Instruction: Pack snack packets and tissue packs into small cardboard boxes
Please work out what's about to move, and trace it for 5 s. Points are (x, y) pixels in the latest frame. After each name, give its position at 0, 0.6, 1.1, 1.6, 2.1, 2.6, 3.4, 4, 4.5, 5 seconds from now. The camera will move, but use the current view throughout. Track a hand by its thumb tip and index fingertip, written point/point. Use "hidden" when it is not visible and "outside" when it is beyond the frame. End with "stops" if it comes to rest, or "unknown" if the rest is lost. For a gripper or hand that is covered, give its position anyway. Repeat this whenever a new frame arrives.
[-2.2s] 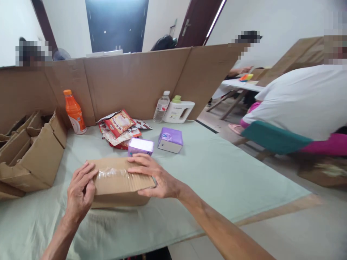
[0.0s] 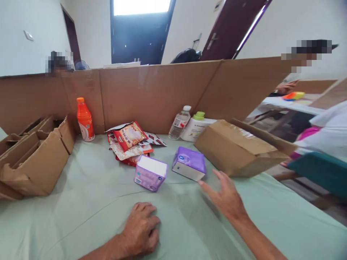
long cardboard box with clear tape: (37, 163) (37, 163) (37, 163) (46, 175) (94, 219) (90, 210) (93, 218) (92, 216) (87, 214) (90, 205)
purple tissue pack: (150, 173) (150, 173) (150, 173) (150, 173) (150, 173) (150, 173) (160, 170) (87, 213) (76, 212) (73, 210)
left hand: (155, 232)/(161, 227) (160, 237)/(162, 231) (73, 175)/(72, 160) (45, 180)/(51, 178) (45, 247)/(51, 246) (48, 239)/(55, 241) (49, 244)/(57, 246) (50, 252)/(58, 249) (48, 252)/(58, 250) (50, 237)/(59, 238)
right hand: (201, 177)/(208, 168) (172, 192)/(173, 184) (155, 199)/(158, 190) (155, 198)/(156, 190) (157, 196)/(157, 186) (160, 191)/(165, 177) (161, 172)/(173, 155) (95, 219)/(86, 203) (76, 230)/(70, 201) (144, 169)/(140, 155)

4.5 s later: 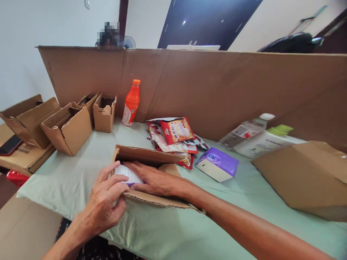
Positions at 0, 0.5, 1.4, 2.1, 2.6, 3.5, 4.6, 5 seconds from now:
long cardboard box with clear tape: (152, 179) (146, 174) (140, 173) (142, 173) (145, 174) (150, 177) (153, 180) (154, 181)
purple tissue pack: (217, 165) (217, 165) (214, 159) (236, 226) (213, 197) (272, 197) (173, 177) (188, 180)
left hand: (117, 194)/(130, 195) (119, 184)/(129, 188) (121, 183)/(130, 185) (120, 187)/(130, 189) (119, 187)/(131, 188) (118, 191)/(131, 192) stops
right hand: (129, 188)/(120, 166) (207, 161)/(201, 146) (206, 165)/(210, 146) (237, 227)/(214, 196) (212, 200)/(212, 176) (283, 192)/(289, 166) (175, 183)/(176, 154) (186, 188)/(196, 156)

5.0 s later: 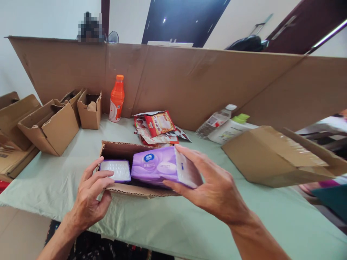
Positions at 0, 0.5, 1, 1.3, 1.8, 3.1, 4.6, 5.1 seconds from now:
purple tissue pack: (164, 168) (189, 165) (172, 171) (158, 168) (158, 168) (146, 174) (142, 172) (141, 173)
right hand: (163, 175)/(169, 145) (183, 169)/(213, 138) (177, 176)/(197, 144) (158, 175)/(160, 149) (162, 175)/(159, 148) (149, 176)/(141, 166) (131, 181)/(124, 164) (131, 182)/(122, 165)

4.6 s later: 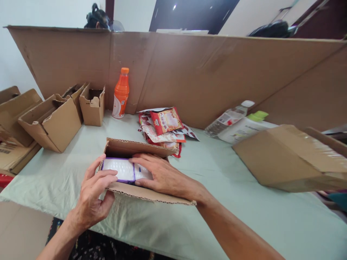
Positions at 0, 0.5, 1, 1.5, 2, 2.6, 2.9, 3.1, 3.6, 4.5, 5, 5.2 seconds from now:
left hand: (107, 186)/(118, 181) (107, 186)/(119, 181) (106, 186)/(119, 181) (106, 187)/(118, 180) (106, 187)/(119, 180) (107, 186)/(118, 180) (107, 186)/(118, 179) (106, 186)/(118, 179) (106, 186)/(118, 179) (103, 186)/(119, 175) (111, 180)/(107, 159) (109, 175)/(110, 157)
right hand: (135, 181)/(127, 163) (134, 182)/(125, 164) (133, 182)/(124, 164) (133, 175)/(126, 164) (133, 175)/(126, 165) (133, 177)/(127, 167) (133, 176)/(127, 163) (134, 177)/(127, 164) (161, 167)/(155, 163) (168, 159)/(162, 151) (170, 156)/(167, 146) (168, 161)/(161, 157)

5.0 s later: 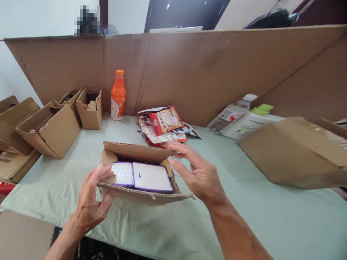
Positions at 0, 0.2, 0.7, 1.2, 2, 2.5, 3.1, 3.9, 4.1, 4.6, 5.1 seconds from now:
long cardboard box with clear tape: (142, 175) (143, 178) (144, 176) (144, 181) (143, 185) (142, 186) (141, 186) (153, 193) (157, 197) (197, 219) (260, 234)
left hand: (109, 187)/(102, 166) (107, 181)/(106, 164) (107, 179)/(114, 166) (107, 180)/(114, 169) (106, 181)/(110, 169) (106, 182)/(109, 169) (109, 184)/(109, 170) (113, 190)/(112, 174) (115, 193)/(114, 177) (133, 202)/(134, 183) (153, 202)/(156, 181)
right hand: (170, 159)/(166, 148) (167, 164)/(160, 160) (168, 169)/(160, 170) (168, 173)/(161, 173) (169, 178)/(162, 174) (169, 178)/(161, 175) (169, 179)/(160, 175) (181, 192)/(168, 186) (184, 194)/(171, 188) (217, 216)/(199, 207) (266, 236)/(230, 212)

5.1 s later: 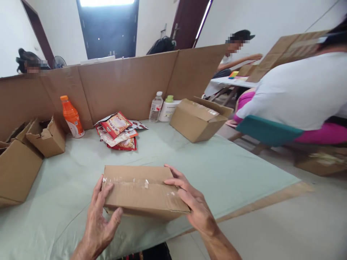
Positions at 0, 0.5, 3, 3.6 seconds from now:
long cardboard box with clear tape: (144, 192) (211, 167) (177, 151) (177, 151)
small open cardboard box: (15, 173) hidden (39, 186) (88, 175)
left hand: (116, 205)/(112, 185) (164, 171)/(164, 154) (20, 204)/(29, 201) (65, 199)/(75, 196)
right hand: (179, 190)/(165, 184) (217, 195)/(219, 176) unknown

